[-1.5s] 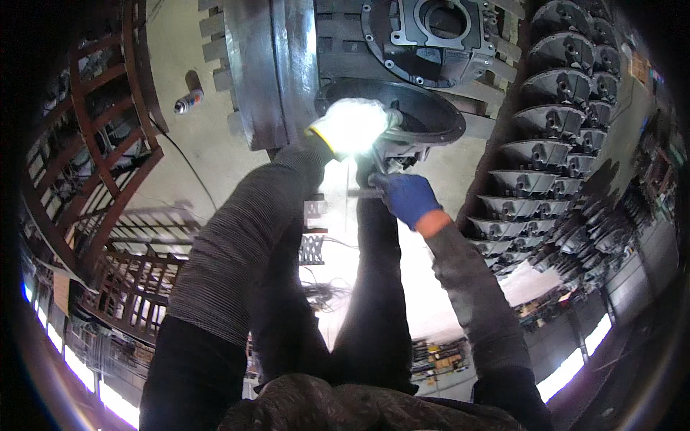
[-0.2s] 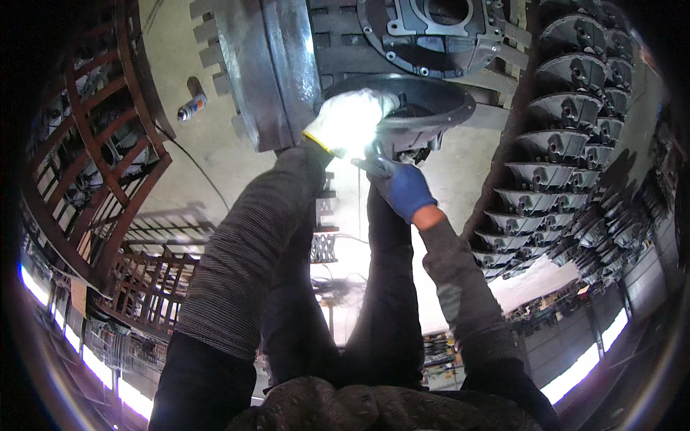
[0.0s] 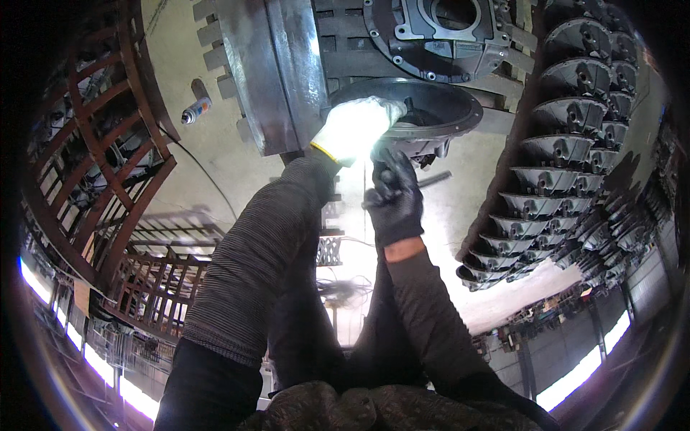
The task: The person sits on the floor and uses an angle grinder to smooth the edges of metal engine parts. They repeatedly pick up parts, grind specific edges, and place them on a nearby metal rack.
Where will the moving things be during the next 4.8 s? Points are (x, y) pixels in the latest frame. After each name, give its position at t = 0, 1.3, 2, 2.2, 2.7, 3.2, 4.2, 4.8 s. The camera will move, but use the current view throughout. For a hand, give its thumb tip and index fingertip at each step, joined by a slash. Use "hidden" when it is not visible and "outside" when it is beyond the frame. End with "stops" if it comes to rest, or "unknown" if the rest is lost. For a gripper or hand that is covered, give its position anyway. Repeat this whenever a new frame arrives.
dark cast metal bell housing: (412, 116) (411, 116) (413, 119) (413, 113) (435, 112) (411, 116) (428, 115) (408, 120)
metal T-handle wrench: (397, 178) (380, 167) (404, 210) (370, 199) (354, 179) (341, 162) (460, 194) (441, 187)
left hand: (389, 123)/(395, 109) (386, 124)/(399, 110) (387, 121)/(394, 110) (364, 142)/(366, 102) (395, 136)/(402, 121) (343, 118)/(358, 109) (383, 129)/(390, 119) (411, 166)/(408, 153)
right hand: (396, 169)/(393, 165) (371, 173)/(370, 166) (409, 251)/(402, 231) (367, 227)/(365, 219) (340, 182)/(339, 176) (348, 179)/(348, 179) (454, 219)/(458, 196) (439, 211)/(432, 192)

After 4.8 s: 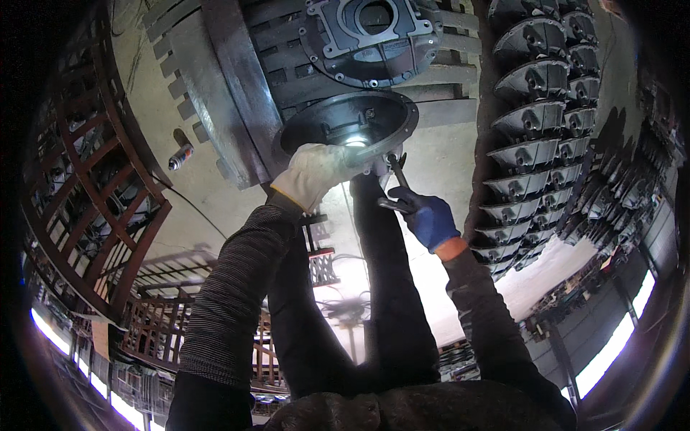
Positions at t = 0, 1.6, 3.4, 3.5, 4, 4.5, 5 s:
dark cast metal bell housing: (350, 129) (358, 125) (178, 388) (171, 378) (122, 362) (89, 365) (75, 343)
metal T-handle wrench: (400, 185) (433, 100) hidden hidden hidden hidden hidden
left hand: (361, 172)/(358, 160) (351, 165)/(346, 147) (189, 423)/(197, 409) (175, 406)/(189, 396) (131, 387)/(138, 381) (95, 379)/(92, 370) (76, 351)/(73, 342)
right hand: (405, 209)/(392, 193) (429, 130)/(424, 128) (176, 368)/(175, 357) (168, 362)/(163, 351) (122, 348)/(114, 343) (87, 360)/(84, 348) (75, 341)/(75, 336)

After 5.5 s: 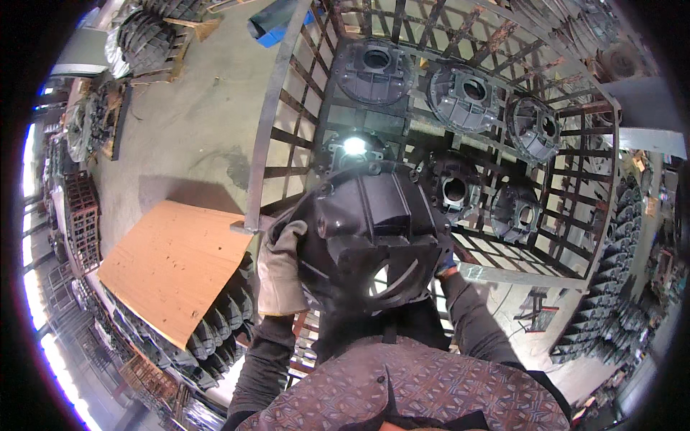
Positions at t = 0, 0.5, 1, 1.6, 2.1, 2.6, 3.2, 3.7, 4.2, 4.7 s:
dark cast metal bell housing: (369, 239) (366, 157) (358, 174) (356, 169) (356, 167) (356, 167) (356, 168) (356, 170) (355, 168) (354, 163)
left hand: (290, 227)/(293, 214) (296, 122)/(307, 125) (315, 150)/(318, 152) (318, 146)/(323, 150) (319, 144)/(324, 149) (319, 144)/(325, 149) (316, 151)/(318, 152) (312, 159)/(311, 158) (316, 152)/(316, 156) (314, 162)/(313, 165)
right hand: (425, 237)/(425, 230) (440, 157)/(437, 148) (404, 161)/(406, 166) (399, 157)/(398, 158) (398, 156)/(398, 158) (401, 159)/(400, 160) (400, 158)/(400, 157) (401, 159)/(399, 161) (399, 158)/(400, 163) (406, 175)/(408, 174)

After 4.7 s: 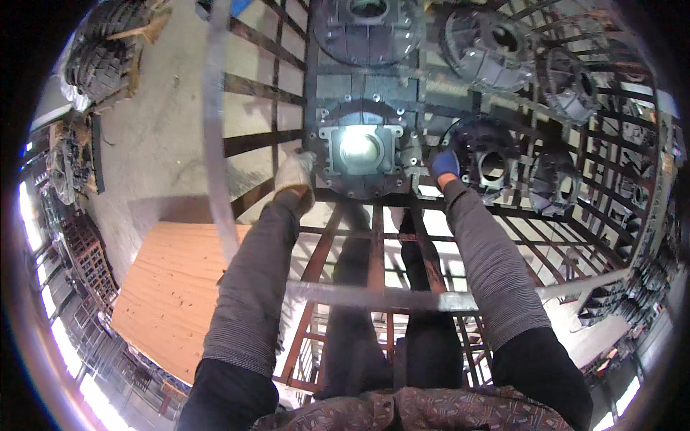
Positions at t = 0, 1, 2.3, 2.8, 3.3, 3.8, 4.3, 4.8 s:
left hand: (309, 158)/(308, 160) (581, 425)/(572, 411) (610, 259)/(612, 256) (602, 255)/(597, 246) (633, 240)/(628, 234) (595, 320)/(592, 321) (604, 317)/(597, 320) (590, 322)/(586, 322)
right hand: (430, 154)/(433, 151) (418, 352)/(414, 350) (525, 336)/(524, 332) (585, 322)/(583, 318) (597, 304)/(593, 304) (624, 228)/(624, 224) (621, 194)/(620, 188) (624, 193)/(624, 191)

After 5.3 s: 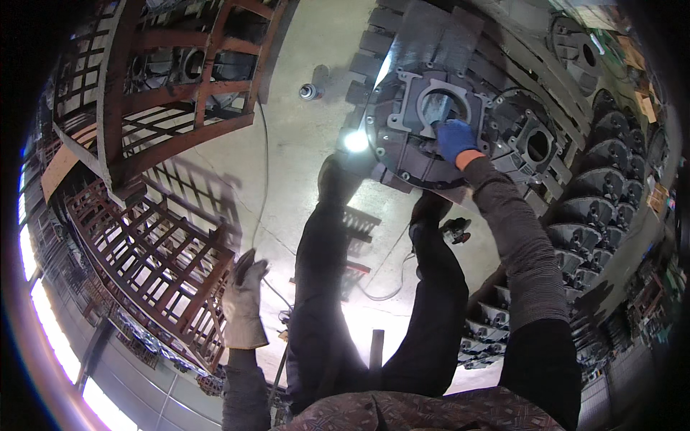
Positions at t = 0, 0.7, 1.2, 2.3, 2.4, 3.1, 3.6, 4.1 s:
dark cast metal bell housing: (429, 124) (403, 121) (405, 114) (405, 114) (405, 114) (406, 117) (406, 118) (408, 104)
corded angle grinder: (455, 231) (455, 231) (455, 231) (460, 295) (460, 290) (487, 311) (466, 225) (414, 195)
left hand: (259, 272)/(251, 262) (406, 191)/(413, 184) (423, 227)/(435, 213) (401, 359)/(408, 355) (405, 350)/(413, 346) (382, 335)/(401, 335) (368, 139)/(391, 138) (414, 158)/(418, 143)
right hand: (439, 135)/(440, 132) (443, 168)/(450, 161) (435, 231)/(437, 233) (411, 335)/(425, 320) (413, 324)/(424, 318) (446, 331)/(456, 328) (436, 246)/(448, 242) (398, 224)/(416, 205)

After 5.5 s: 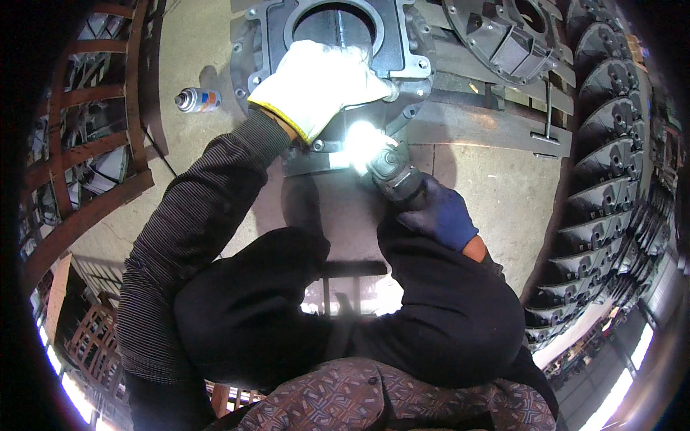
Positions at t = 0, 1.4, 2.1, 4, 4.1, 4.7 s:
left hand: (381, 89)/(351, 62) (329, 90)/(343, 82) (333, 99)/(336, 80) (379, 95)/(366, 76) (382, 96)/(363, 72) (377, 92)/(366, 75)
right hand: (400, 215)/(412, 170) (407, 209)/(423, 173) (407, 212)/(425, 177) (398, 220)/(410, 175) stops

